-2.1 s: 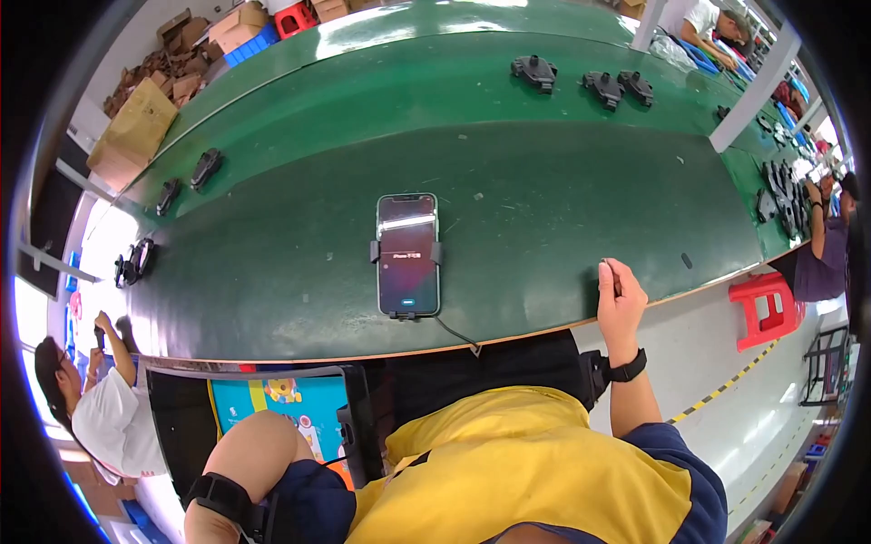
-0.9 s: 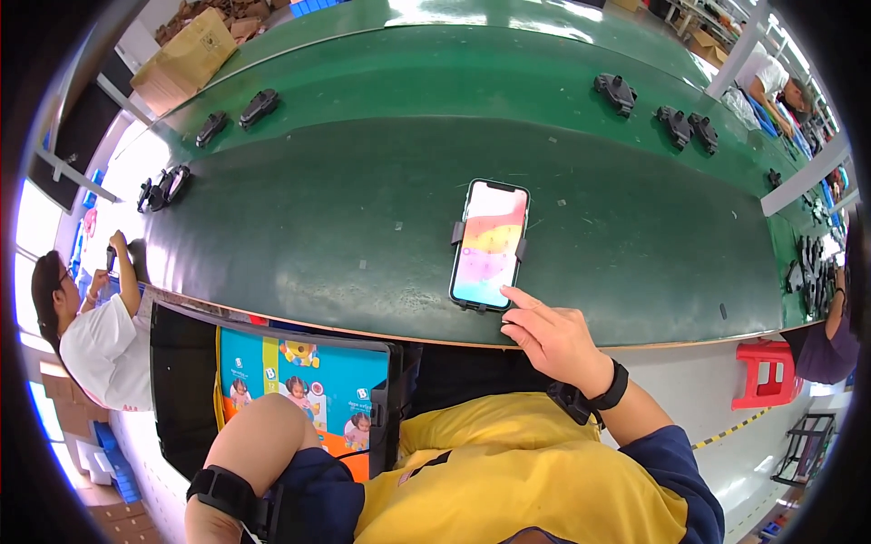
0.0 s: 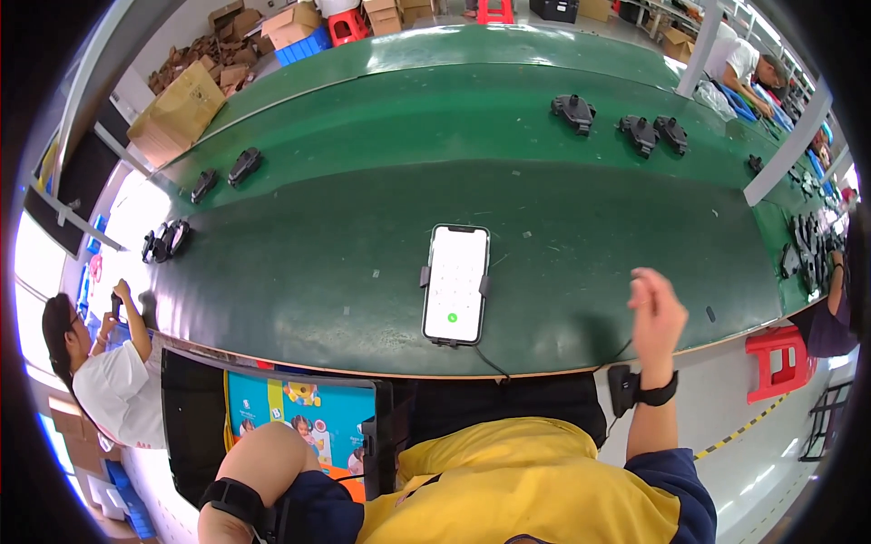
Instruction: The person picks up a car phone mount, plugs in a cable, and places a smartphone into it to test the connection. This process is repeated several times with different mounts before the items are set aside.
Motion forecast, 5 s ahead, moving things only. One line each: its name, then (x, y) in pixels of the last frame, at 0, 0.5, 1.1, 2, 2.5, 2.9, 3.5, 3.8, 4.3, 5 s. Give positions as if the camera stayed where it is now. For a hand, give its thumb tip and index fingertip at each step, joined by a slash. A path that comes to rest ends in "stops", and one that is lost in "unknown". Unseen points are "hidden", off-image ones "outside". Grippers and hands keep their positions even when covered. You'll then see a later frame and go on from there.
smartphone: (456, 284) (456, 284) (456, 284) (456, 284) (456, 284) (456, 284) (456, 284) (456, 284) (501, 277) (594, 223)
black car phone mount: (455, 288) (455, 288) (455, 288) (455, 288) (455, 288) (455, 288) (455, 288) (455, 288) (503, 286) (502, 282)
black car phone mount: (573, 113) (573, 113) (562, 114) (585, 217) (584, 242) (592, 259) (590, 277) stops
black charging cable: (619, 352) (667, 325) (661, 319) (611, 280) (608, 300) (599, 313) (592, 313) (618, 335) stops
right hand: (638, 283)/(639, 272) (677, 283)/(677, 274) (667, 293)/(670, 284) (614, 290)/(601, 281) (610, 302)/(601, 308) (599, 315)/(595, 323) (598, 310)/(601, 309) (597, 261)/(592, 256) (512, 223)/(509, 229) (613, 172)/(605, 178)

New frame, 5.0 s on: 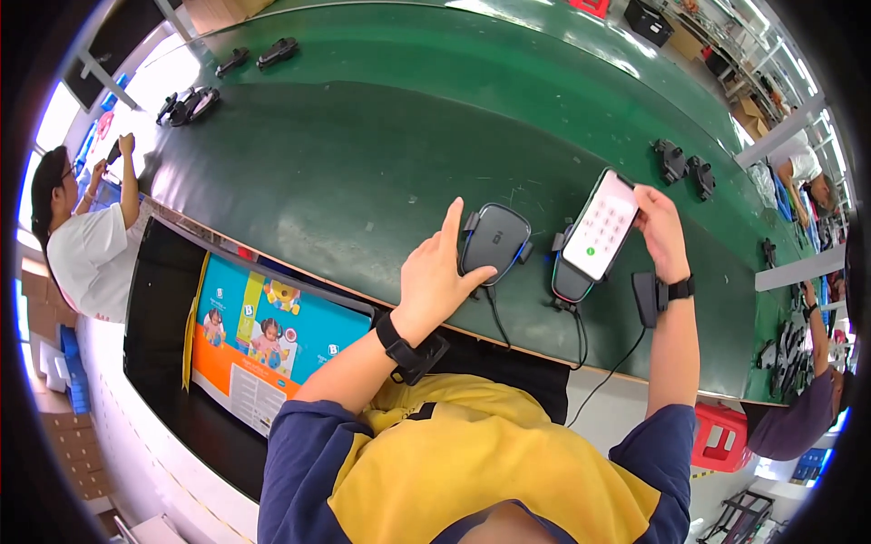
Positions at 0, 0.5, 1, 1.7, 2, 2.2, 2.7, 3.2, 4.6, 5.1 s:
smartphone: (603, 224) (587, 266) stops
black car phone mount: (495, 242) (495, 238) (491, 254) (526, 273) (344, 208) (472, 237) (503, 257) (496, 247) (488, 255) (489, 257)
black charging cable: (497, 318) (497, 318) (498, 295) (524, 327) (500, 348) (521, 352) (490, 349) (506, 324) (486, 312) (485, 317)
left hand: (484, 272)/(448, 200) (504, 269)/(476, 198) (501, 262)/(465, 194) (540, 296)/(547, 273) (435, 196)/(453, 188) (492, 235)/(508, 229) (517, 256)/(529, 251) (511, 252)/(526, 247) (496, 252)/(503, 244) (492, 248)/(490, 234)
right hand: (639, 187)/(630, 189) (638, 261)/(632, 249) (504, 289)/(514, 279) (545, 308)/(536, 309) (528, 322)/(518, 325) (537, 327)/(524, 319) (520, 330)/(509, 331) (526, 305)/(513, 311) (494, 309)/(487, 309) (491, 315)/(484, 316)

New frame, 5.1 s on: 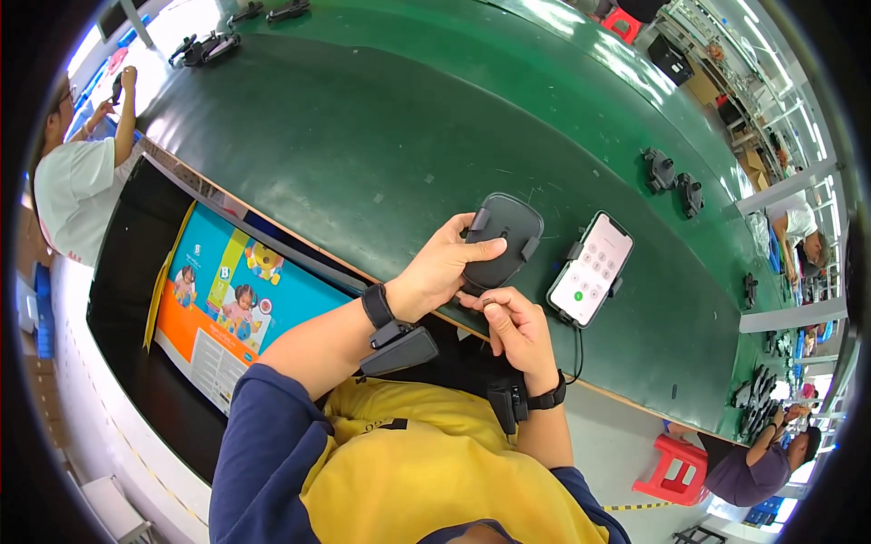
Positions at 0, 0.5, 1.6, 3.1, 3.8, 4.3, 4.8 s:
black charging cable: (487, 303) (508, 313) (523, 305) (509, 309) (498, 308) stops
left hand: (498, 236)/(493, 223) (496, 230)/(491, 215) (505, 239)/(497, 209) (503, 239)/(477, 200) (506, 254)/(479, 206) (505, 254)/(476, 206) (508, 254)/(475, 197)
right hand: (488, 305)/(478, 306) (510, 311)/(496, 306) (529, 302)/(513, 298) (510, 307)/(496, 312) (501, 308)/(489, 314) (492, 310)/(481, 311) (497, 314)/(488, 318)

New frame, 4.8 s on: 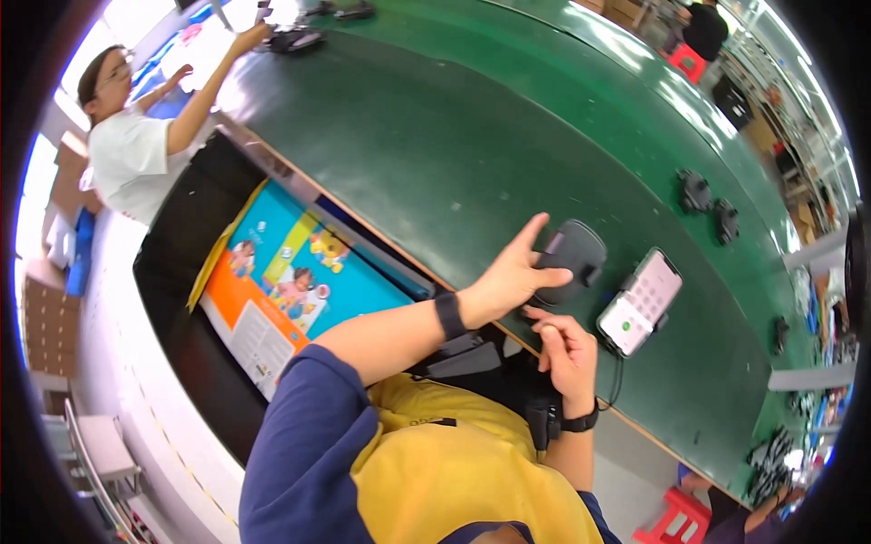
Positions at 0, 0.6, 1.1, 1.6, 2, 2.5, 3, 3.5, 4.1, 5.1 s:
black car phone mount: (568, 262) (573, 270) (572, 262) (574, 270) (573, 269) (574, 263) (570, 265) (567, 261) (564, 270) (579, 307)
black charging cable: (544, 326) (546, 324) (577, 332) (545, 328) (548, 329) (556, 323) (544, 324) (547, 325) (532, 326) hidden
left hand: (564, 272)/(540, 218) (568, 286)/(551, 226) (572, 276)/(552, 227) (569, 288)/(553, 228) (569, 286)/(553, 228) (569, 279)/(552, 225) (567, 280)/(550, 225) (565, 274)/(548, 227) (562, 278)/(545, 227) (549, 297)/(604, 258)
right hand: (546, 328)/(537, 331) (546, 325)/(538, 326) (583, 330)/(567, 327) (545, 326)/(538, 327) (548, 326)/(540, 326) (564, 320)/(553, 322) (546, 321)/(538, 322) (560, 322)/(550, 321) (534, 330)/(528, 321) (601, 322)/(586, 313)

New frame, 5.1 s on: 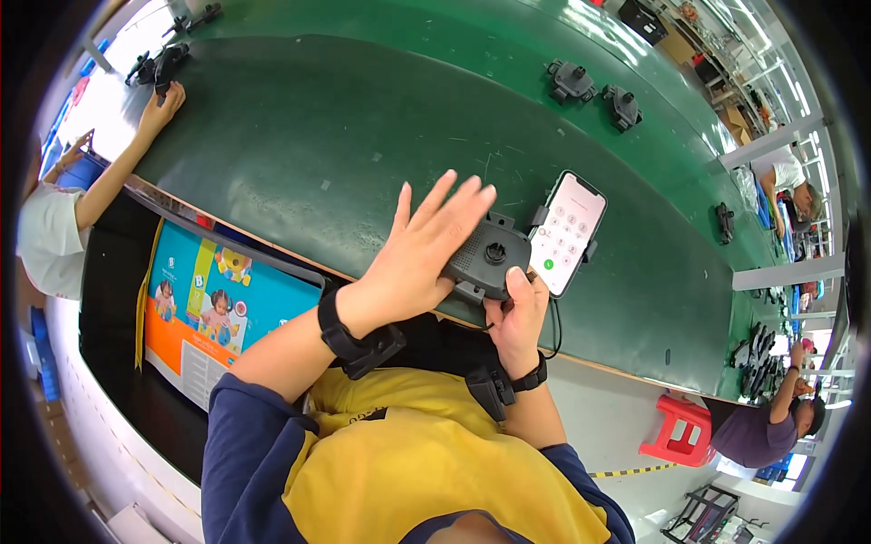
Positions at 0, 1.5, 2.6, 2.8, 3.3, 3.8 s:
black car phone mount: (487, 257) (412, 151) (423, 149) (421, 148) (424, 159) (409, 154)
left hand: (448, 255)/(496, 198) (396, 162)/(400, 151) (404, 171)/(404, 154) (404, 169)/(402, 153) (406, 168)/(406, 163) (392, 156)/(416, 163)
right hand: (517, 269)/(498, 261) (456, 285)/(453, 261) unknown

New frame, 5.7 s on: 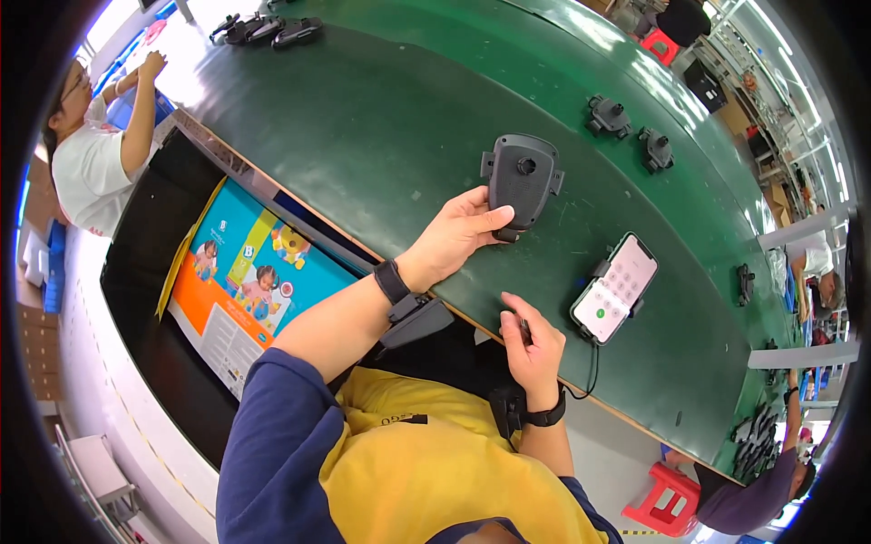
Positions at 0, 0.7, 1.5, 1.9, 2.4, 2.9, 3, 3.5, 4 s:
black car phone mount: (521, 181) (542, 199) (527, 205) stops
left hand: (511, 208)/(521, 198) (527, 232)/(535, 213) (524, 220)/(524, 224) stops

